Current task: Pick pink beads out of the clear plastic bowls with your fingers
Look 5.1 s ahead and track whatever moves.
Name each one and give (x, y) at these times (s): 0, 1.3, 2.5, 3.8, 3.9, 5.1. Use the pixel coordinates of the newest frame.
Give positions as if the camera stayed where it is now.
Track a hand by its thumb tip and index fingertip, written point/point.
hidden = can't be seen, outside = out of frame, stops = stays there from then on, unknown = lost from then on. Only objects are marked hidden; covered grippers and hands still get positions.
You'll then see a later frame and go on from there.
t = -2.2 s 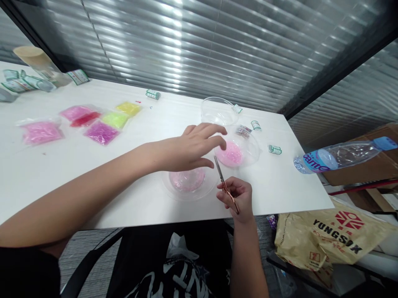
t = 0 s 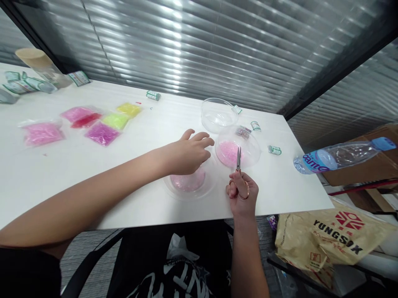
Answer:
small scissors with rose-gold handles: (239, 173) (238, 173) (231, 174) (232, 174) stops
left hand: (199, 158)/(198, 163) (227, 174)/(234, 175) (231, 155)/(235, 156) (231, 156)/(234, 157) (230, 155)/(233, 157) (228, 151)/(230, 151)
right hand: (233, 172)/(232, 180) (233, 171)/(229, 180) (220, 175)/(224, 177) (222, 175)/(226, 181) stops

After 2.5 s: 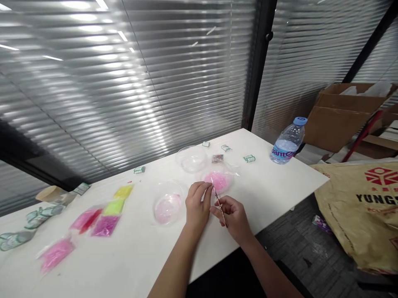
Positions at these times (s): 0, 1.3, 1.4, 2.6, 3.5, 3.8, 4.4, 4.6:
left hand: (210, 188)/(213, 187) (210, 188)/(213, 187) (210, 188)/(213, 187) (207, 185)/(208, 184) (209, 188)/(198, 179) (210, 188)/(198, 181) (211, 188)/(199, 179) (210, 188)/(209, 183)

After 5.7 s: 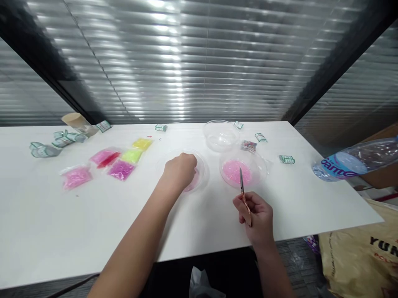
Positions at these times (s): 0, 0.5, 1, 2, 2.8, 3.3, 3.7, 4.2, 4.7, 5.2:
small scissors with rose-gold handles: (244, 197) (244, 198) (244, 197) (240, 211) (237, 220) (237, 222) (236, 221) (238, 217) (250, 196) (250, 193)
left hand: (191, 172)/(194, 170) (183, 175)/(192, 174) (184, 178)/(192, 179) (206, 175)/(213, 171) (214, 200)/(238, 176) (214, 206)/(247, 182) (214, 205)/(248, 181) (207, 187)/(222, 152) (190, 180)/(198, 172) (188, 185)/(195, 185)
right hand: (233, 199)/(237, 201) (233, 200)/(238, 202) (234, 199)/(237, 202) (230, 225)/(234, 218) (234, 242)/(232, 229) (233, 247)/(231, 230) (231, 244)/(231, 230) (230, 233)/(233, 224) (245, 197)/(242, 204) (245, 194)/(243, 203)

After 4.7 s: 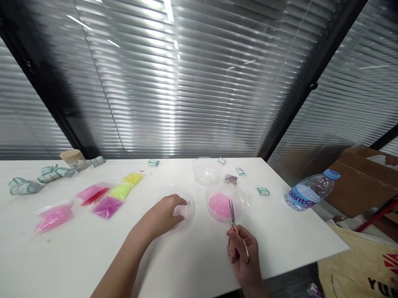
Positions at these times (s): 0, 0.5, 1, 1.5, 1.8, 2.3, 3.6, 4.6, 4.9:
small scissors with rose-gold handles: (235, 228) (235, 226) (235, 227) (237, 225) (236, 228) (234, 230) (221, 255) (221, 257) (223, 254)
left hand: (180, 215)/(188, 206) (178, 220)/(185, 221) (177, 218)/(181, 221) unknown
right hand: (230, 230)/(229, 239) (230, 227)/(230, 239) (229, 226)/(230, 238) (231, 226)/(233, 239) (230, 227)/(231, 237) (228, 229)/(229, 238) (214, 278)/(220, 266) (212, 281)/(219, 266) (213, 274)/(221, 264)

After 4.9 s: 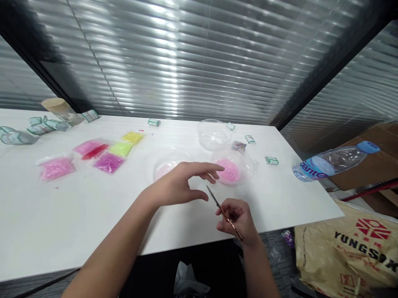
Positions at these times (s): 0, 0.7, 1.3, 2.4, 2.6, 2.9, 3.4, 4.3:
small scissors with rose-gold handles: (223, 212) (240, 192) (239, 192) (232, 192) (231, 191) (231, 192) (232, 190) (239, 190)
left hand: (207, 195)/(222, 169) (167, 175)/(178, 176) (163, 167)/(172, 167) (233, 172)/(231, 180) (234, 173)/(231, 180) (232, 173)/(229, 179) (234, 172)/(232, 179) (237, 165)/(231, 169)
right hand: (213, 227)/(221, 219) (236, 192)/(233, 198) (237, 192)/(232, 197) (223, 192)/(225, 194) (222, 191)/(224, 194) (221, 193)/(224, 194) (222, 190)/(225, 193) (232, 190)/(231, 195)

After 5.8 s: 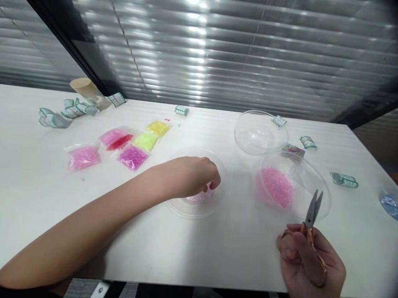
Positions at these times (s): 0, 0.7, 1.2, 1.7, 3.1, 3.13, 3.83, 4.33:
small scissors with rose-gold handles: (308, 233) (307, 232) (305, 227) (298, 225) (255, 246) (254, 245) (247, 245) (243, 244)
left hand: (198, 186)/(206, 195) (205, 190)/(204, 195) (201, 191)/(203, 197) (202, 179)/(205, 184) (221, 196)/(229, 185) (220, 196)/(229, 184) (221, 196)/(229, 180) (224, 213)/(255, 188)
right hand: (294, 231)/(293, 232) (292, 229)/(295, 236) (289, 224)/(289, 225) (284, 224)/(283, 226) (246, 272)/(240, 246) (246, 271)/(239, 244) unknown

